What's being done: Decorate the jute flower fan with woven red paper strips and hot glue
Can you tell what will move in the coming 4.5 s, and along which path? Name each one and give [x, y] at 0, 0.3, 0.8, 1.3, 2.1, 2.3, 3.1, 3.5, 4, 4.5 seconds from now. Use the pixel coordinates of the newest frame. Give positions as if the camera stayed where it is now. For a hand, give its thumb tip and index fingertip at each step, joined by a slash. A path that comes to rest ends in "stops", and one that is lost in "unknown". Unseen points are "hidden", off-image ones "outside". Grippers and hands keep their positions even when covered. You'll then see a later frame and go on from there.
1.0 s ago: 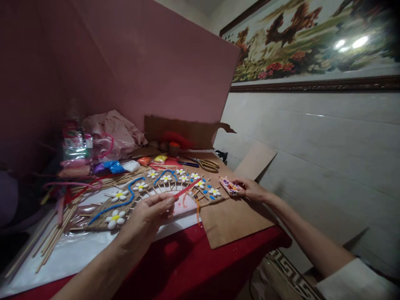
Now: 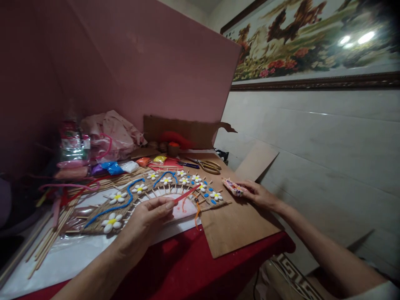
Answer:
red paper strip: [185, 195] [184, 195] [185, 194] [184, 188] [174, 201] [172, 201] [184, 211] [177, 214] [186, 209] [177, 200]
left hand: [176, 203]/[177, 203] [177, 203]/[177, 203] [175, 201]/[178, 205] [171, 199]/[173, 201] [175, 202]/[175, 205] [173, 202]/[174, 206] [172, 203]/[175, 199] [175, 203]/[181, 195] [173, 202]/[179, 198] [168, 199]/[170, 197]
right hand: [240, 191]/[233, 184] [241, 195]/[235, 185] [184, 205]/[182, 202] [173, 194]/[174, 199] [177, 203]/[176, 208] [176, 206]/[171, 207] [176, 208]/[170, 204] [179, 204]/[174, 201] [180, 203]/[176, 200] [180, 202]/[179, 202]

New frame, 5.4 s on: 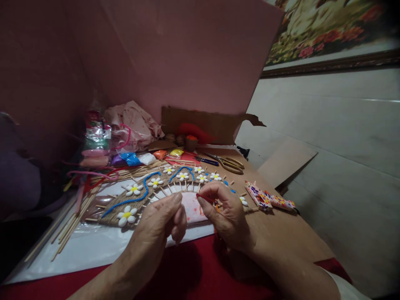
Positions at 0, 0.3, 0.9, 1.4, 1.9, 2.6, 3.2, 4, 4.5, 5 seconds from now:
red paper strip: [198, 196] [198, 199] [204, 209] [212, 215] [200, 223] [191, 199] [187, 200] [180, 192] [175, 188] [176, 193]
gold-handled scissors: [226, 163] [226, 163] [226, 163] [226, 163] [226, 163] [226, 163] [226, 160] [232, 147] [223, 203] [213, 201]
left hand: [182, 195]/[180, 225] [188, 201]/[189, 212] [193, 201]/[195, 216] [193, 204]/[194, 219] [189, 203]/[195, 204] [184, 200]/[186, 201] [184, 199]/[185, 202] [176, 193]/[176, 195] [171, 189]/[173, 189] [171, 194]/[172, 196]
right hand: [201, 199]/[200, 199] [202, 203]/[201, 203] [198, 212]/[197, 208] [198, 214]/[196, 210] [197, 217]/[192, 206] [203, 198]/[199, 205] [230, 155]/[227, 160] [234, 157]/[232, 149] [236, 225]/[229, 200] [220, 218]/[215, 199]

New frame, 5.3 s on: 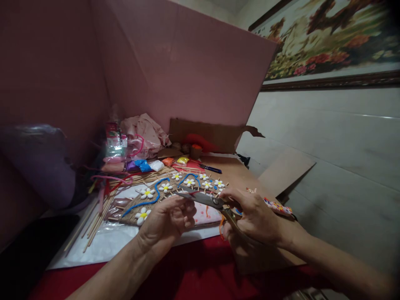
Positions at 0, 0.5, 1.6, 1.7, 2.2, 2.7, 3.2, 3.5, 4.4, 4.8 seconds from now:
red paper strip: [192, 195] [198, 188] [192, 198] [193, 199] [192, 197] [194, 198] [200, 200] [200, 200] [200, 200] [203, 197]
gold-handled scissors: [219, 204] [218, 206] [217, 167] [217, 165] [215, 166] [224, 168] stops
left hand: [188, 198]/[187, 201] [189, 198]/[186, 203] [191, 197]/[193, 200] [192, 198]/[192, 201] [190, 196]/[191, 198] [192, 197]/[193, 200] [199, 201]/[201, 202] [198, 201]/[201, 202] [198, 202]/[202, 201] [198, 200]/[206, 199]
right hand: [223, 221]/[222, 203] [220, 225]/[221, 207] [218, 175]/[220, 166] [217, 169]/[218, 162] [214, 162]/[213, 160] [210, 194]/[203, 195] [202, 205]/[201, 202] [205, 202]/[204, 205] [206, 202]/[205, 206] [208, 198]/[205, 203]

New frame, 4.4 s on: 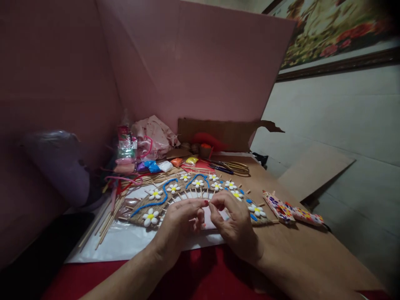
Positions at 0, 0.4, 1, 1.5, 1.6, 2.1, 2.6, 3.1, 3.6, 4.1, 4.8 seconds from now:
left hand: [204, 205]/[209, 204] [203, 203]/[213, 201] [199, 199]/[210, 199] [197, 197]/[209, 198] [198, 197]/[209, 198] [197, 197]/[207, 199] [196, 198]/[206, 199] [195, 197]/[207, 199] [210, 207]/[219, 205] [208, 201]/[218, 215] [203, 200]/[206, 214]
right hand: [213, 205]/[212, 210] [215, 201]/[213, 206] [221, 196]/[218, 197] [217, 200]/[212, 202] [217, 199]/[213, 201] [215, 199]/[216, 204] [222, 208]/[217, 223] [213, 231]/[207, 236] [209, 216]/[204, 207] [212, 209]/[207, 206] [213, 208]/[208, 205]

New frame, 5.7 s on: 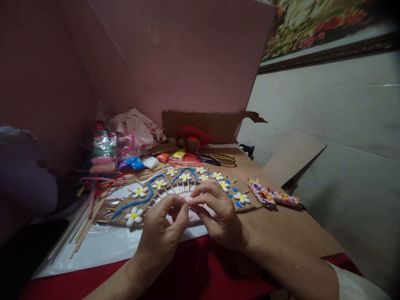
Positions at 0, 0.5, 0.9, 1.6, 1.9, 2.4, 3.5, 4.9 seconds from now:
left hand: [189, 205]/[189, 215] [182, 202]/[184, 212] [181, 204]/[188, 213] [190, 201]/[191, 206] [190, 201]/[193, 209] [193, 203]/[194, 205] [189, 209]/[194, 207] [191, 210]/[196, 209]
right hand: [196, 205]/[188, 207] [198, 202]/[193, 202] [198, 201]/[192, 201] [198, 203]/[194, 200] [199, 203]/[194, 203] [199, 202]/[195, 201] [198, 208]/[197, 207] [197, 209]/[194, 214]

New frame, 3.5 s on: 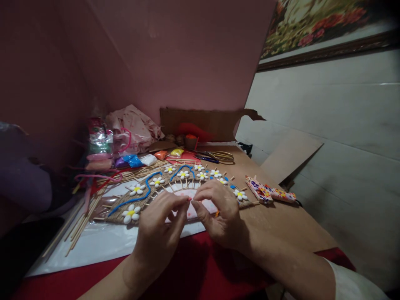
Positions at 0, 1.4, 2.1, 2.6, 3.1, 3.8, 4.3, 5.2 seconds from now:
left hand: [187, 205]/[191, 203] [188, 207]/[194, 206] [194, 202]/[192, 202] [192, 200]/[192, 203] [192, 201]/[193, 200] [191, 201]/[191, 206] [190, 196]/[188, 199] [191, 203]/[193, 206]
right hand: [196, 204]/[195, 203] [194, 206]/[191, 211] [195, 205]/[192, 209] [195, 205]/[193, 210] [195, 203]/[192, 210] [195, 205]/[193, 210] [194, 201]/[191, 201] [195, 206]/[194, 212]

